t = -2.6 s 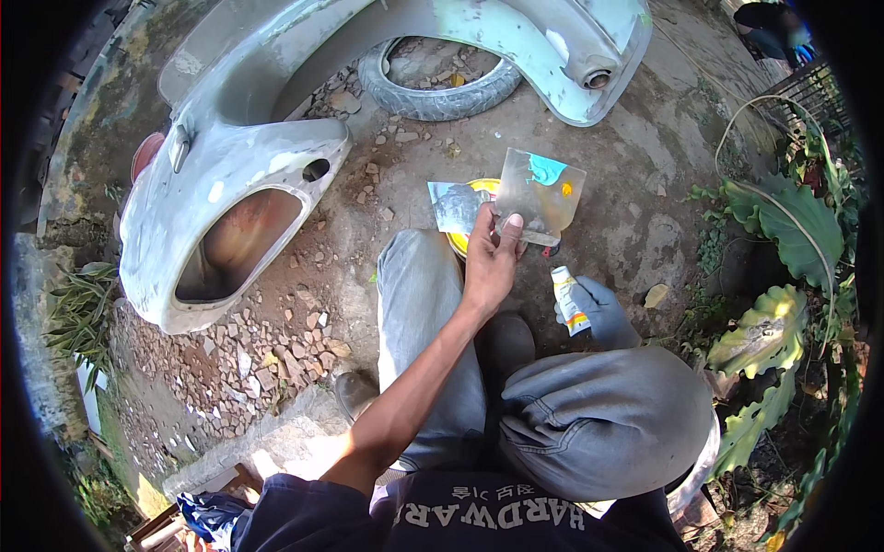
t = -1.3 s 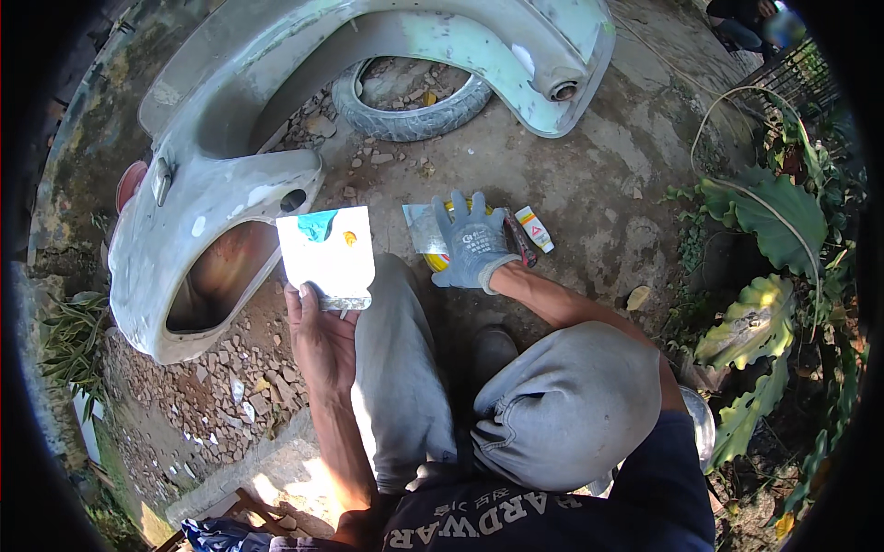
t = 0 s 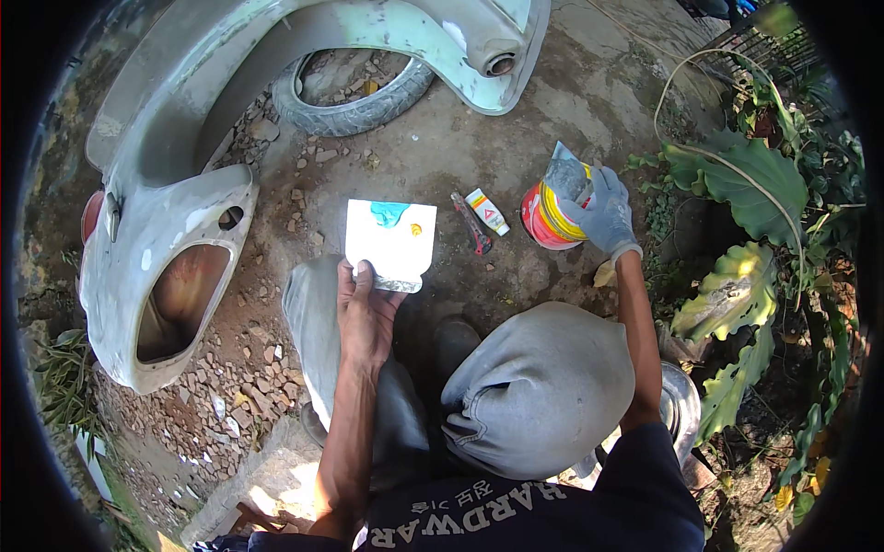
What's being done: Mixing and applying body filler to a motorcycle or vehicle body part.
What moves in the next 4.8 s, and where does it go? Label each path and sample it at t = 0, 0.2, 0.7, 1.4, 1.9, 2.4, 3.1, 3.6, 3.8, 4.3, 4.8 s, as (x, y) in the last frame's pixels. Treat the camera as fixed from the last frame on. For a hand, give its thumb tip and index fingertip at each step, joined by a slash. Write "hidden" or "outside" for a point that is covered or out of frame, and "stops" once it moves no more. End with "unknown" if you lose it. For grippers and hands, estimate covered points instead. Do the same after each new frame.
wide metal scraper with filler: (389, 246) (392, 238) (392, 230) (414, 220) (410, 233) (407, 230) (405, 245) (396, 264) (410, 261) (373, 235) (400, 231)
smaller worn metal scraper: (566, 175) (575, 175) (599, 171) (462, 237) (448, 233) (421, 237) (424, 262) (410, 252) (443, 248) (494, 223) (432, 241)
left hand: (364, 265)/(368, 249) (367, 259)/(371, 247) (394, 258)/(376, 232) (423, 255)/(404, 229) (420, 267)/(410, 233) (411, 259)/(398, 248) (407, 266)/(397, 250) (371, 260)/(374, 261) (375, 264)/(383, 260) (358, 257)/(355, 230) (405, 266)/(391, 227)
right hand: (564, 206)/(592, 173) (573, 204)/(601, 175) (603, 192)/(617, 184) (485, 242)/(477, 234) (473, 231)/(466, 222) (450, 245)/(438, 219) (455, 258)/(444, 241) (469, 255)/(439, 243) (483, 253)/(458, 238) (521, 222)/(511, 204) (454, 232)/(444, 215)

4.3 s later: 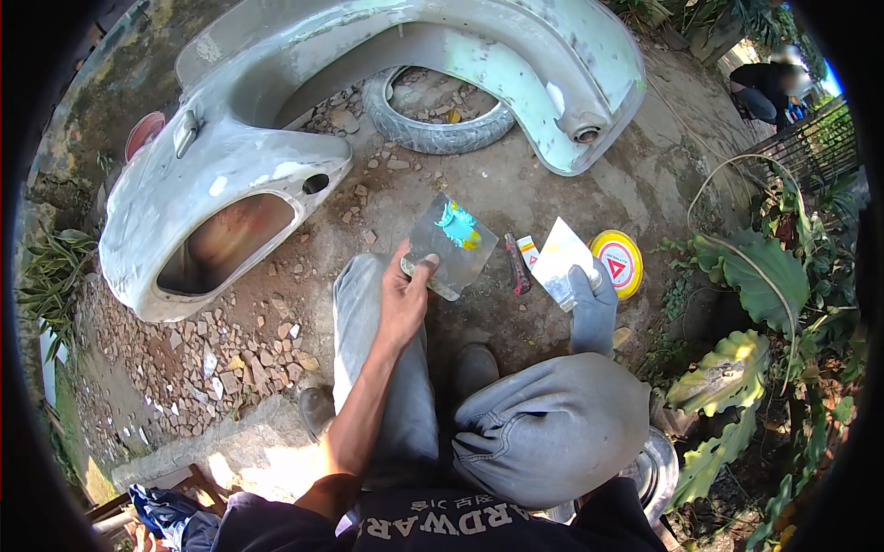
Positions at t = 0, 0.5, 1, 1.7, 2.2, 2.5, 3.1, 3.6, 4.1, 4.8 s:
wide metal scraper with filler: (450, 244) (474, 248) (469, 249) (476, 251) (472, 255) (485, 281) (477, 279) (467, 254) (477, 253) (475, 250)
smaller worn metal scraper: (562, 262) (504, 264) (528, 242) (500, 265) (488, 264) (519, 260) (528, 268) (542, 267) (505, 259) (491, 257)
left hand: (432, 259)/(434, 235) (469, 280)/(466, 243) (462, 277)/(456, 247) (473, 271)/(456, 251) (471, 277)/(454, 254) (453, 271)/(461, 266) (449, 266)/(453, 270) (454, 264)/(457, 247) (474, 279)/(472, 244) (471, 273)/(453, 250)
right hand: (575, 270)/(570, 254) (516, 265)/(509, 248) (541, 252)/(524, 236) (509, 278)/(508, 258) (503, 281)/(499, 264) (551, 276)/(537, 255) (555, 288)/(542, 275) (552, 277)/(546, 266) (516, 266)/(510, 251) (507, 273)/(505, 250)

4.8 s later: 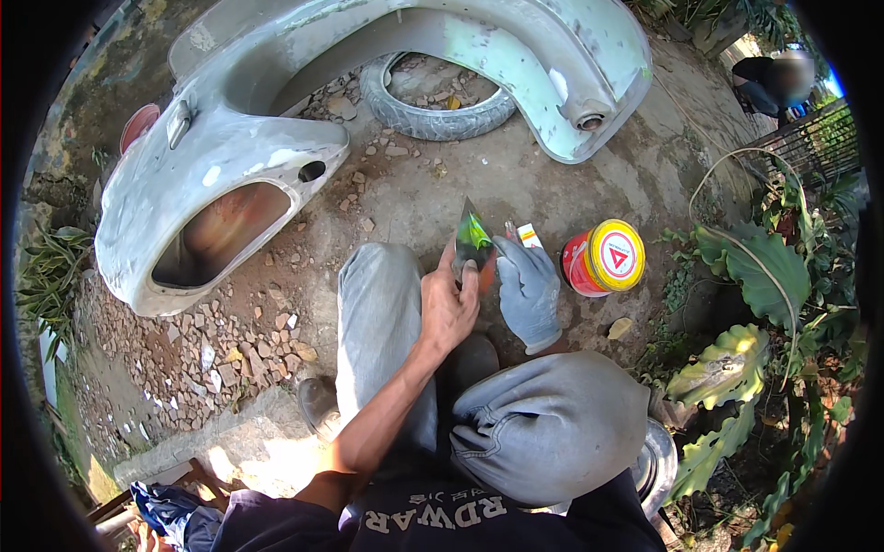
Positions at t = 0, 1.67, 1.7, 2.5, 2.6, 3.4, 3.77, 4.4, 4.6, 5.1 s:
wide metal scraper with filler: (471, 239) (450, 259) (453, 258) (483, 260) (483, 257) (467, 245) (473, 265) (472, 244) (468, 238) (456, 265)
smaller worn metal scraper: (488, 246) (543, 240) (546, 238) (526, 232) (516, 238) (501, 252) (506, 235) (497, 246) (485, 246) (498, 249)
left hand: (467, 263)/(448, 239) (424, 259)/(433, 240) (424, 260)/(433, 237) (457, 258)/(466, 244) (455, 262)/(465, 246) (468, 268)/(459, 235) (466, 278)/(464, 246) (463, 274)/(461, 245) (466, 265)/(464, 237) (429, 255)/(433, 257)
right hand: (504, 262)/(501, 238) (565, 253)/(556, 237) (567, 249)/(558, 231) (532, 261)/(529, 239) (519, 263)/(519, 240) (515, 256)/(509, 241) (517, 247)/(507, 227) (501, 265)/(495, 246) (512, 260)/(503, 245) (527, 274)/(510, 259)

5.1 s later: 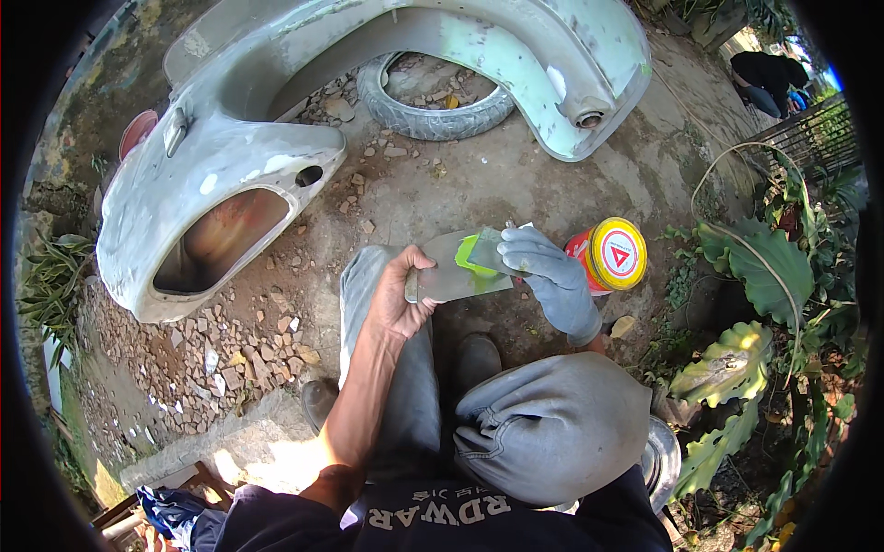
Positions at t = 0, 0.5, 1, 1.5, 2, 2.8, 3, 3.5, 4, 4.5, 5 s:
wide metal scraper with filler: (452, 268) (446, 239) (476, 249) (450, 275) (446, 235) (451, 244) (453, 242) (455, 242) (450, 272) (456, 267) (452, 261)
smaller worn metal scraper: (493, 251) (551, 254) (495, 249) (497, 262) (538, 253) (465, 257) (472, 258) (471, 257) (490, 261) (525, 263) (505, 284)
left hand: (424, 258)/(428, 260) (432, 256)/(438, 231) (452, 283)/(468, 236) (424, 266)/(436, 261) (433, 257)/(436, 234) (458, 266)/(443, 228) (455, 274)/(440, 245) (452, 273)/(446, 251) (423, 263)/(427, 261) (424, 266)/(423, 269) (429, 255)/(435, 231)
right hand: (523, 275)/(506, 261) (565, 274)/(555, 253) (509, 259)/(495, 236) (519, 280)/(504, 270) (550, 273)/(544, 249) (485, 278)/(478, 248) (497, 279)/(490, 255) (494, 278)/(485, 260) (516, 274)/(498, 262) (549, 281)/(534, 269) (515, 266)/(503, 266)

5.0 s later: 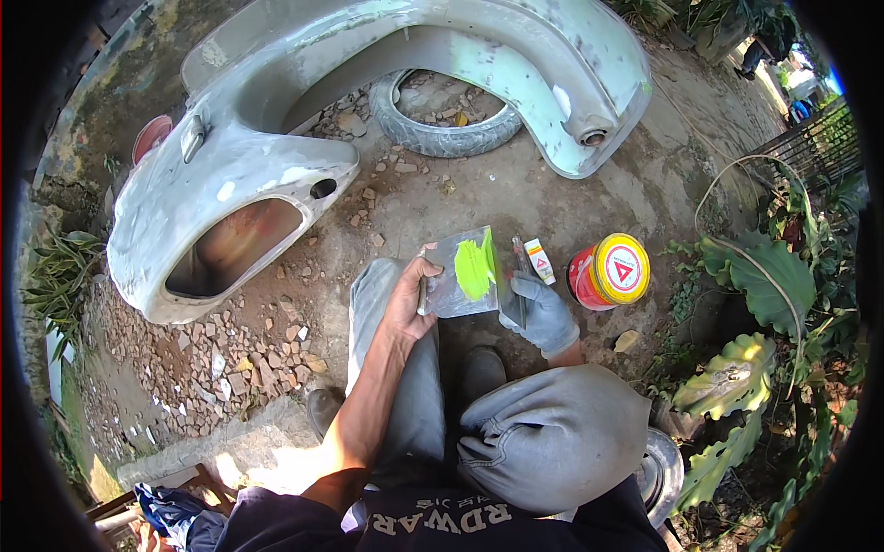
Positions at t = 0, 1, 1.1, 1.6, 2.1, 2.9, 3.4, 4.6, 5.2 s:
wide metal scraper with filler: (460, 273) (456, 244) (467, 245) (476, 258) (477, 255) (451, 256) (454, 271) (440, 257) (470, 260)
smaller worn metal scraper: (511, 297) (558, 274) (542, 277) (502, 264) (494, 262) (491, 258) (500, 244) (532, 265) (504, 242)
left hand: (437, 267)/(443, 244) (445, 260)/(451, 245) (457, 261)/(461, 246) (470, 284)/(472, 242) (480, 282)/(471, 248) (449, 273)/(447, 254) (426, 264)/(420, 267) (419, 253)/(418, 244) (438, 263)/(440, 262)
right hand: (521, 279)/(509, 279) (569, 286)/(565, 264) (555, 284)/(551, 266) (515, 269)/(502, 258) (508, 275)/(502, 250) (516, 276)/(507, 255) (532, 270)/(508, 252) (545, 274)/(537, 258) (522, 268)/(517, 248)

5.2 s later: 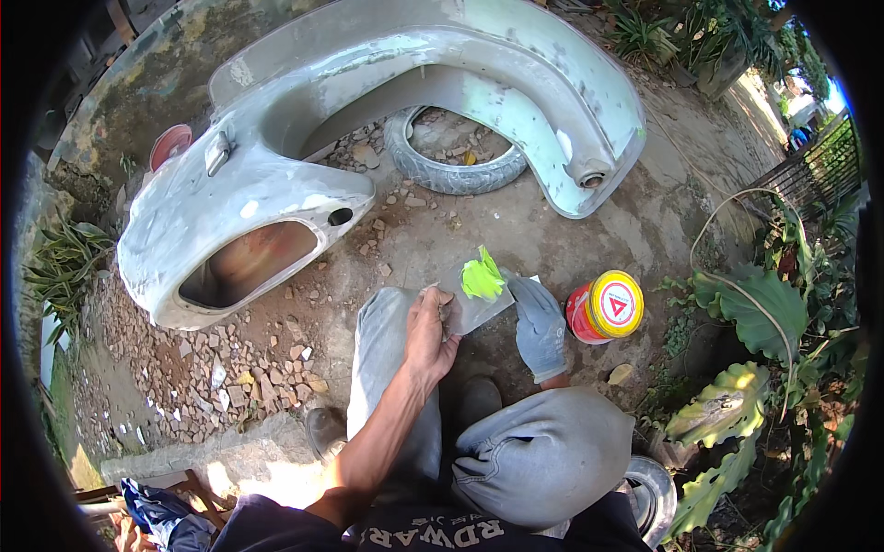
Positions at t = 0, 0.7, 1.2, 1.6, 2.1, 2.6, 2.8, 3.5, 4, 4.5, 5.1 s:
wide metal scraper with filler: (474, 293) (478, 280) (471, 271) (458, 225) (422, 138) (367, 66) (369, 58) (378, 51) (361, 85) (352, 85) (352, 94)
smaller worn metal scraper: (506, 277) (501, 290) (529, 248) (499, 191) (469, 110) (488, 78) (468, 86) (407, 76) (400, 62) (374, 77) (377, 69)
left hand: (444, 294)/(446, 294) (473, 304)/(469, 271) (464, 299)/(466, 264) (426, 221)/(433, 221) (385, 143)/(394, 141) (352, 74)/(345, 65) (353, 61)/(348, 61) (379, 61)/(374, 52) (352, 87)/(359, 85) (348, 85)/(351, 81) (335, 93)/(337, 94)
right hand: (521, 302)/(517, 284) (516, 298)/(507, 283) (541, 259)/(529, 244) (527, 197)/(514, 178) (504, 133)/(486, 104) (507, 81)/(495, 70) (494, 78)/(476, 75) (425, 73)/(412, 70) (414, 64)/(409, 48) (388, 80)/(379, 71) (399, 76)/(384, 66)

